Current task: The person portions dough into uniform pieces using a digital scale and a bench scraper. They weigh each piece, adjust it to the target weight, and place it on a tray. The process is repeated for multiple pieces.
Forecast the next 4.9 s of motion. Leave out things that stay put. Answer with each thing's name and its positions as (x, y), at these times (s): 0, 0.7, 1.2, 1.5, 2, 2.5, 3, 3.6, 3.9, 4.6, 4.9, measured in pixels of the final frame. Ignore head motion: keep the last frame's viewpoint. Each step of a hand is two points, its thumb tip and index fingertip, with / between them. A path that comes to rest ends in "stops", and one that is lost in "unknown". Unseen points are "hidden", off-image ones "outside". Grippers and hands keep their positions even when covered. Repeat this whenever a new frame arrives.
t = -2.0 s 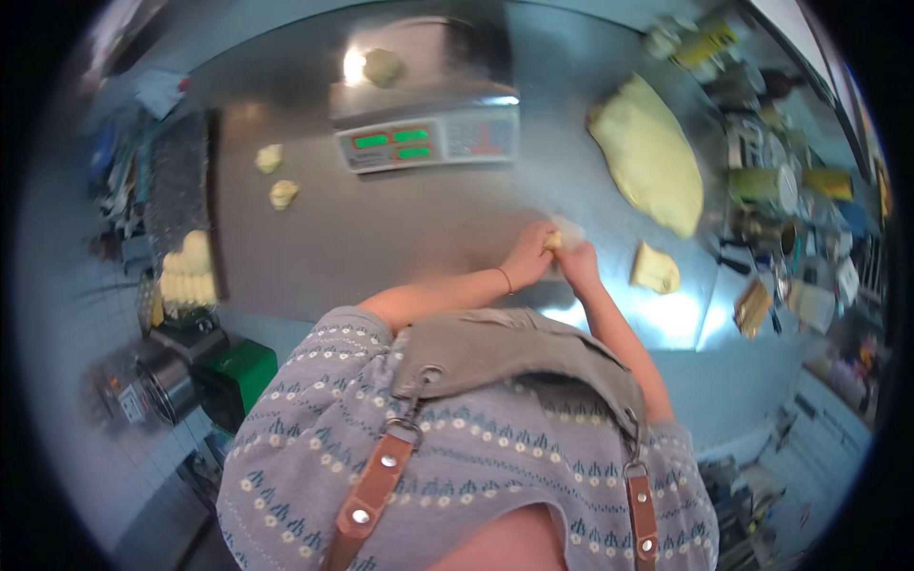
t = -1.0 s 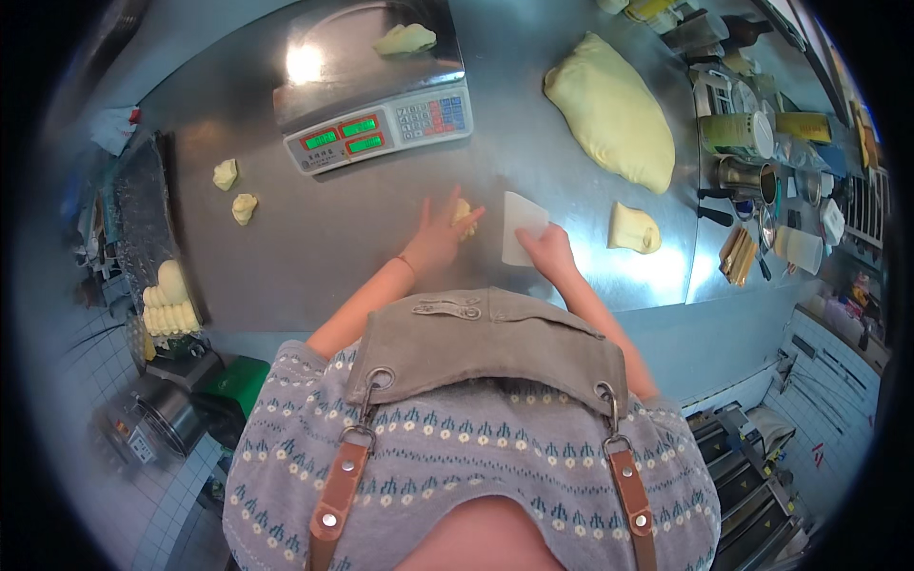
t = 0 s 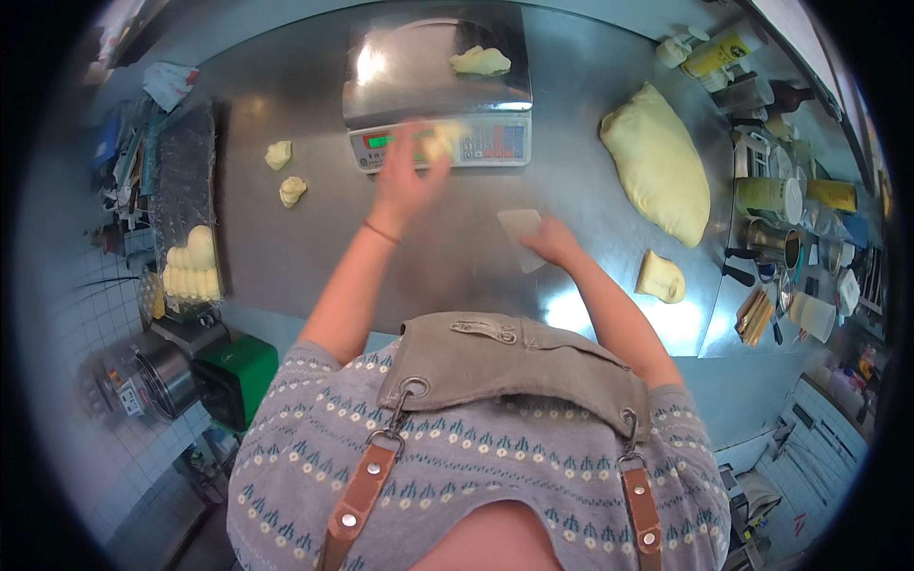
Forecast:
white plastic bench scraper: (521, 237) (545, 246) (560, 222) (567, 257) (581, 258) (565, 262) (565, 271) (554, 269) (557, 262) (560, 253) (561, 249)
small dough piece: (441, 140) (380, 63) (380, 63) (427, 98) (519, 179) (512, 192) (349, 79) (349, 79) (349, 79) (358, 60) (389, 227)
small dough piece: (480, 63) (503, 182) (470, 107) (458, 76) (458, 76) (458, 76) (466, 76) (304, 121) stops
small dough piece: (293, 190) (293, 190) (293, 190) (293, 190) (293, 190) (293, 190) (293, 190) (293, 190) (293, 190) (270, 217) (284, 296)
left hand: (447, 162)/(432, 136) (489, 197)/(490, 173) (480, 134)/(468, 97) (413, 61)/(400, 34) (498, 167)/(515, 158) (496, 208)/(501, 182) (457, 82)/(463, 58) (250, 144)/(253, 122) (261, 191)/(259, 180) (264, 221)/(265, 210) (267, 301)/(278, 286)
right hand: (525, 239)/(536, 237) (549, 262)/(558, 252) (559, 227)/(557, 221) (564, 262)/(568, 256) (580, 274)/(588, 273) (564, 261)/(561, 249) (566, 274)/(569, 264) (554, 271)/(559, 264) (556, 263)/(568, 246) (381, 58)/(389, 40) (421, 228)/(425, 202)

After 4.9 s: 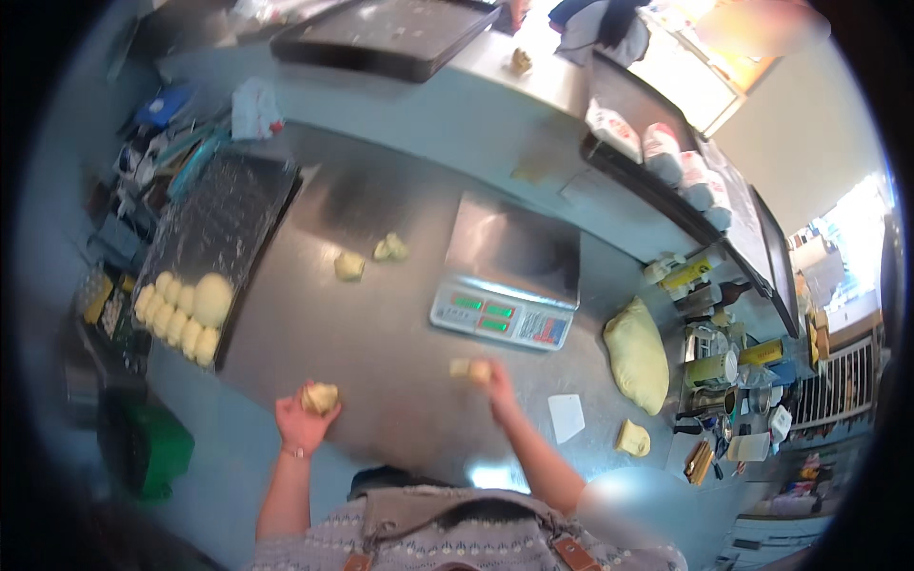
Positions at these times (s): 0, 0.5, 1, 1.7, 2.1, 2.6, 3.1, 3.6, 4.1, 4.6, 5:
small dough piece: (470, 371) (469, 391) (442, 393) (385, 393) (400, 384) (422, 370) (406, 405) (355, 368) (288, 345) (177, 265) (184, 270)
small dough piece: (318, 397) (350, 370) (354, 369) (365, 363) (363, 361) (361, 358) (338, 377) (334, 360) (179, 293) (192, 297) (193, 276)
left hand: (291, 393)/(310, 384) (360, 377)/(355, 361) (357, 383)/(363, 372) (358, 383)/(372, 369) (355, 402)/(370, 387) (356, 376)/(367, 360) (340, 393)/(351, 372) (325, 374)/(311, 327) (194, 306)/(194, 290) (192, 317)/(194, 306) (187, 291)/(188, 277)
right hand: (473, 381)/(477, 361) (453, 389)/(463, 368) (435, 391)/(445, 374) (389, 402)/(391, 377) (392, 408)/(388, 385) (411, 384)/(421, 370) (403, 416)/(403, 392) (360, 388)/(364, 354) (313, 359)/(304, 334) (191, 282)/(191, 258) (211, 285)/(208, 249)

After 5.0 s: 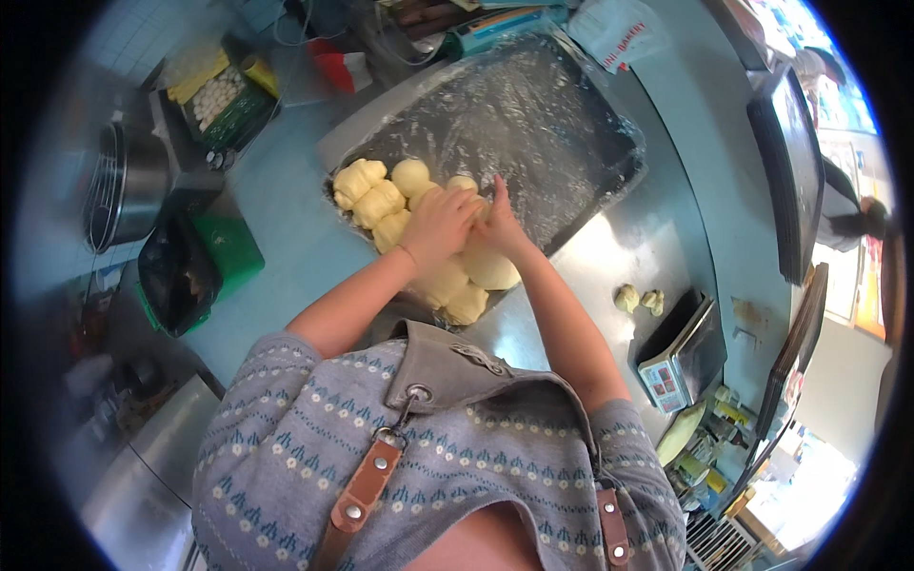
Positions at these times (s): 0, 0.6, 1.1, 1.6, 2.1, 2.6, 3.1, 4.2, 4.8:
small dough piece: (653, 301) (649, 291) (582, 393) (582, 399) (579, 386) (589, 378) (598, 369) (583, 378) (577, 350)
small dough piece: (627, 298) (628, 297) (560, 343) (560, 340) (562, 353) (565, 351) (569, 316) (559, 339) (556, 323)
left hand: (464, 225)/(474, 208) (600, 299)/(615, 285) (542, 360)/(560, 344) (541, 354)/(554, 345) (543, 358)/(562, 353) (552, 351)/(568, 347) (553, 327)/(570, 315) (549, 344)/(570, 331) (551, 312)/(549, 291)
right hand: (482, 216)/(499, 173) (638, 288)/(650, 282) (554, 390)/(575, 376) (560, 396)/(576, 382) (554, 384)/(569, 372) (569, 365)/(582, 353) (573, 362)/(587, 352) (557, 368)/(572, 354) (548, 348)/(574, 326)

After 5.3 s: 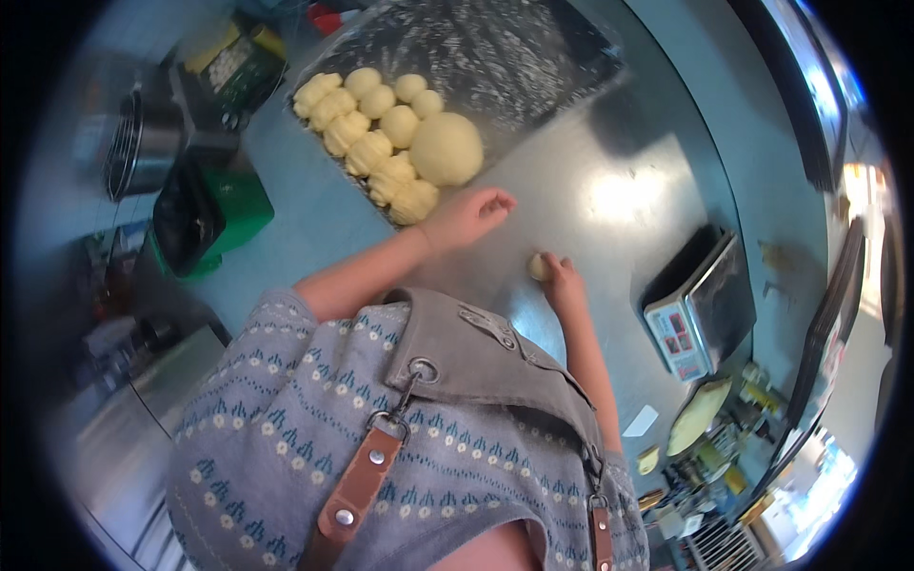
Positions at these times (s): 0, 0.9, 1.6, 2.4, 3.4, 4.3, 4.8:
white plastic bench scraper: (641, 421) (641, 421) (641, 421) (641, 421) (645, 422) (650, 474) (651, 458)
small dough piece: (540, 267) (348, 62) (353, 56) (358, 50) hidden hidden hidden
small dough piece: (483, 196) (349, 58) (363, 61) (336, 73) hidden hidden hidden
left hand: (501, 208)/(507, 200) (356, 94)/(360, 73) (384, 90)/(400, 80) (462, 278)/(470, 263) (590, 415)/(597, 402) (632, 442)/(632, 436) (640, 459)/(653, 437)
right hand: (543, 282)/(541, 252) (381, 91)/(386, 40) (503, 233)/(514, 218) (532, 441)/(547, 434) (624, 419)/(639, 421) (641, 464)/(639, 452) (633, 448)/(631, 445)

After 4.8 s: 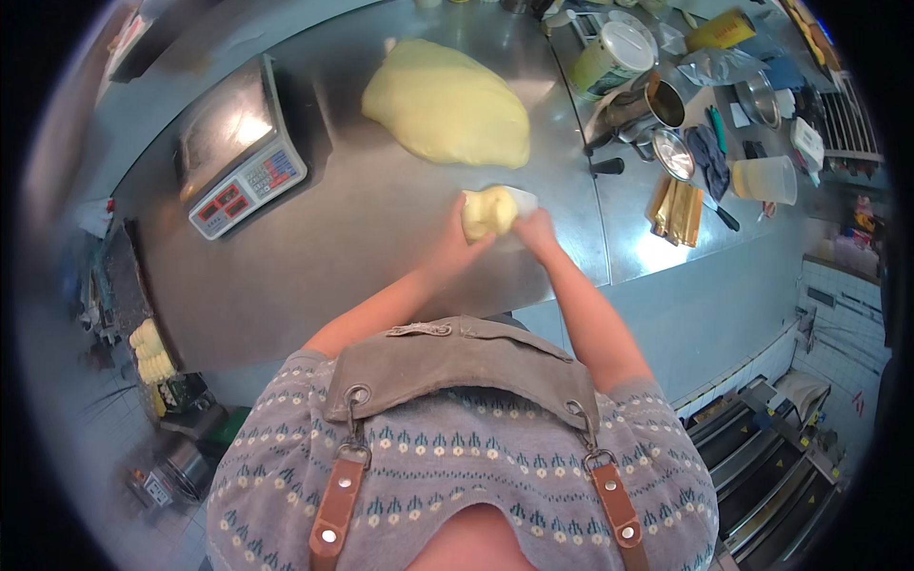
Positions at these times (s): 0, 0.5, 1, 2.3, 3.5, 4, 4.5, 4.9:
white plastic bench scraper: (520, 203) (411, 228) (393, 252) (388, 248) (390, 216) (344, 229) (356, 225) (399, 148)
thick dough chunk: (488, 213) (244, 250) (230, 224) (223, 135) (204, 146) (361, 242) (202, 137) (203, 140)
left hand: (490, 233)/(464, 193) (232, 246)/(257, 236) (223, 234)/(220, 215) (258, 280)/(248, 273) (199, 150)/(214, 142) (362, 259)/(353, 240) (232, 157)/(224, 135) (357, 126)/(352, 105)
right hand: (506, 221)/(510, 217) (433, 231)/(440, 233) (437, 227)/(438, 226) (447, 239)/(439, 232) (431, 229)/(442, 221) (380, 238)/(386, 235) (396, 230)/(408, 223) (452, 153)/(448, 141)

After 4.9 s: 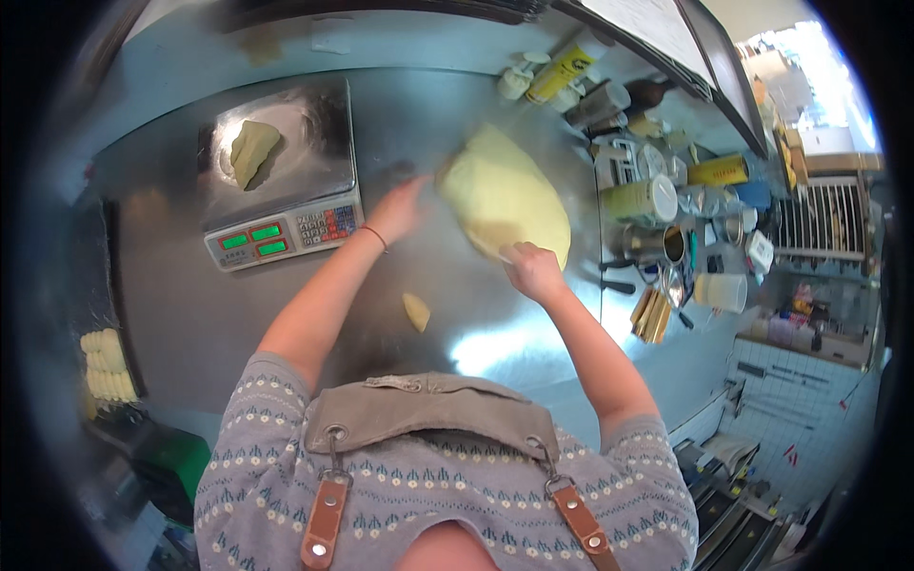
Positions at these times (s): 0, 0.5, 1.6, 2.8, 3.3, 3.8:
white plastic bench scraper: (501, 257) (463, 154) (472, 245) (501, 286) (529, 325) (496, 341)
small dough offcut: (416, 311) (416, 311) (416, 311) (416, 311) (397, 291) (376, 268)
long dough strip: hidden hidden (429, 258) (436, 284) (443, 294) (443, 294)
left hand: (434, 204)/(429, 178) (484, 185)/(449, 158) (411, 290)/(419, 267) (487, 335)/(504, 319) (422, 319)/(420, 290) (382, 283)/(378, 262)
right hand: (513, 257)/(513, 246) (465, 174)/(470, 171) (470, 246)/(479, 245) (504, 299)/(512, 296) (525, 324)/(519, 321) (491, 347)/(492, 332)

